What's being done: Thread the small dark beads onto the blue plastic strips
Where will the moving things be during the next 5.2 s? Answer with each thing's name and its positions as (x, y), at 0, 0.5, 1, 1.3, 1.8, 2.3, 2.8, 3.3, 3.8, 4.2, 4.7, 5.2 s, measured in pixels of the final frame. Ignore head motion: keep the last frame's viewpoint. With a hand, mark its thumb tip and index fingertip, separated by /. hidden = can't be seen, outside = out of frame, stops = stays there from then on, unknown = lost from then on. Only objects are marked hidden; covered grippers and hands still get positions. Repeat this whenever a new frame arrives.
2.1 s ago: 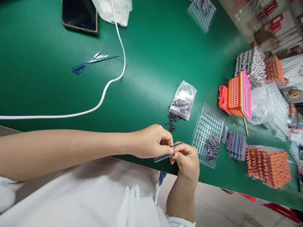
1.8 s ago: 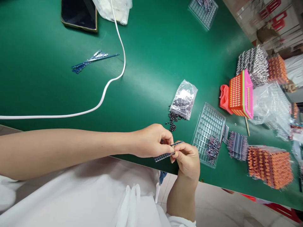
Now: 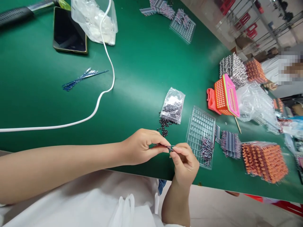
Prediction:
bunch of blue plastic strips: (166, 149) (169, 151) (168, 149) (169, 153) (161, 157) (157, 160) (156, 158) (160, 152) (162, 150) (161, 156) (162, 141) (159, 134)
single blue plastic strip: (171, 148) (172, 151) (172, 153) (171, 153) (170, 145) (169, 144) (167, 145) (169, 139) (171, 142) (169, 148) (213, 146) hidden
left hand: (167, 149)/(172, 151) (168, 151)/(174, 154) (164, 152)/(174, 156) (166, 153)/(176, 154) (169, 150)/(165, 153) (169, 151)/(164, 155) (167, 151)/(162, 156) (168, 145)/(166, 150) (167, 146)/(165, 150) (167, 151)/(162, 155) (169, 136)/(164, 137) (165, 128)/(162, 130)
right hand: (172, 152)/(173, 150) (172, 153)/(173, 151) (171, 155)/(173, 154) (171, 155)/(173, 155) (171, 155)/(171, 153) (168, 155)/(169, 153) (167, 153)/(167, 152) (170, 149)/(169, 148) (171, 148)/(170, 148) (169, 152)/(167, 152) (217, 145)/(215, 143) (180, 150)/(177, 143)

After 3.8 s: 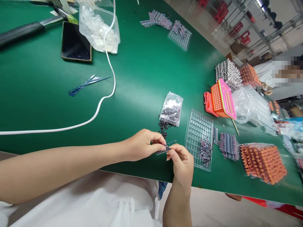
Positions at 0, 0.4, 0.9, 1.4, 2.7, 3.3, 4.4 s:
bunch of blue plastic strips: (162, 151) (161, 157) (161, 143) (158, 136) stops
single blue plastic strip: (170, 144) (168, 149) (211, 147) hidden hidden hidden hidden
left hand: (166, 147)/(165, 151) (166, 152)/(161, 157) (168, 138)/(163, 139) (165, 130)/(161, 132) stops
right hand: (170, 150)/(169, 149) (169, 154)/(166, 153) (215, 147)/(213, 145) (179, 152)/(176, 145) (164, 145)/(162, 147) (172, 150)/(170, 148) (164, 150)/(161, 143)

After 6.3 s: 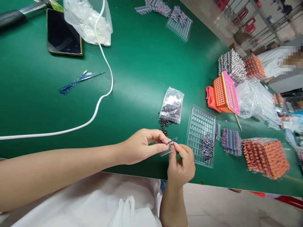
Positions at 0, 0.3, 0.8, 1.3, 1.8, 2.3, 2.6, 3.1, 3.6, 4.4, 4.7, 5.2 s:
bunch of blue plastic strips: (165, 151) (165, 151) (165, 149) (166, 151) (165, 151) (165, 151) (165, 151) (162, 155) (160, 157) stops
small dark bead: (171, 144) (171, 144) (172, 146) (173, 147) (172, 147) (171, 147) (171, 147) (169, 152) (166, 153) stops
left hand: (169, 148)/(167, 149) (169, 146)/(167, 147) (169, 146)/(167, 147) (170, 148)/(167, 147) (170, 148)/(168, 147) (170, 148)/(168, 147) (170, 148)/(168, 148) (168, 150)/(166, 152) (167, 151)/(164, 154) (166, 153)/(162, 156) stops
right hand: (172, 148)/(174, 145) (172, 148)/(173, 145) (173, 149)/(173, 146) (174, 150)/(173, 149) (174, 149)/(173, 149) (174, 150)/(173, 149) (173, 150)/(173, 149) (171, 152)/(170, 153) (169, 154)/(168, 152) (166, 156)/(167, 154) stops

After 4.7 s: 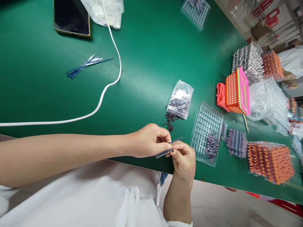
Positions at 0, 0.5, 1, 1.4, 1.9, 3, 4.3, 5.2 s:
bunch of blue plastic strips: (163, 153) (164, 152) (169, 145) (166, 140) (168, 140) (168, 145) (169, 147) (167, 150)
single blue plastic strip: (175, 141) (175, 140) (178, 137) (178, 138) (177, 138) (178, 146) (178, 137) (178, 135)
small dark bead: (172, 150) (172, 149) (175, 144) (174, 143) (176, 143) hidden (177, 145) (177, 145)
left hand: (171, 148)/(167, 152) (172, 147)/(167, 150) (173, 141)/(170, 146) (171, 139)/(171, 144) (173, 141)/(172, 144) (174, 147)/(175, 150) (176, 144)/(174, 146) (175, 144)/(171, 145)
right hand: (171, 150)/(173, 148) (171, 149)/(172, 148) (176, 145)/(175, 144) (175, 147)/(176, 147) (178, 146)/(177, 146) (179, 145)/(180, 143) (177, 147)/(178, 146) (177, 146)/(176, 146)

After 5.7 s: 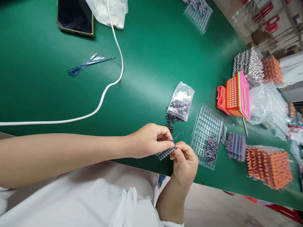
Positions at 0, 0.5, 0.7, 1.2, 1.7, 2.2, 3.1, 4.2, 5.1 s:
bunch of blue plastic strips: (165, 153) (165, 152) (165, 152) (165, 152) (164, 154) (164, 154) (162, 154) (169, 147) (169, 139)
single blue plastic strip: (177, 137) (176, 137) (176, 137) (177, 138) (176, 139) (176, 142) (175, 143) (178, 137) (218, 148)
left hand: (175, 147)/(170, 147) (175, 147)/(170, 147) (176, 147)/(171, 147) (174, 147)/(170, 147) (173, 148)/(169, 149) (172, 150)/(168, 152) (171, 150)/(164, 153) (173, 145)/(171, 146) (177, 136)/(169, 137)
right hand: (175, 149)/(175, 149) (175, 148)/(175, 149) (175, 149)/(174, 149) (174, 149)/(174, 149) (174, 151)/(173, 149) (172, 151)/(172, 150) (171, 150)/(171, 150) (176, 146)/(175, 145) (219, 150)/(217, 148)

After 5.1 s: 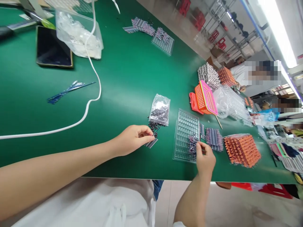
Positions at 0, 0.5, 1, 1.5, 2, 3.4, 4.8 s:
bunch of blue plastic strips: (151, 143) (150, 138) (150, 138) (150, 138) (150, 139) (150, 138) (154, 151)
small dark bead: hidden hidden hidden (153, 142) (153, 142) (153, 142) (159, 145)
left hand: (157, 138)/(152, 141) (154, 132)/(151, 135) (154, 134)/(151, 136) (154, 134)/(150, 137) (155, 134)/(151, 137) (154, 133)/(151, 136) (156, 148)/(155, 151)
right hand: (198, 144)/(197, 143) (167, 147)/(163, 141) (163, 148)/(157, 144) (163, 148)/(157, 144) (162, 148)/(156, 144) (160, 150)/(156, 146) (162, 148)/(161, 148)

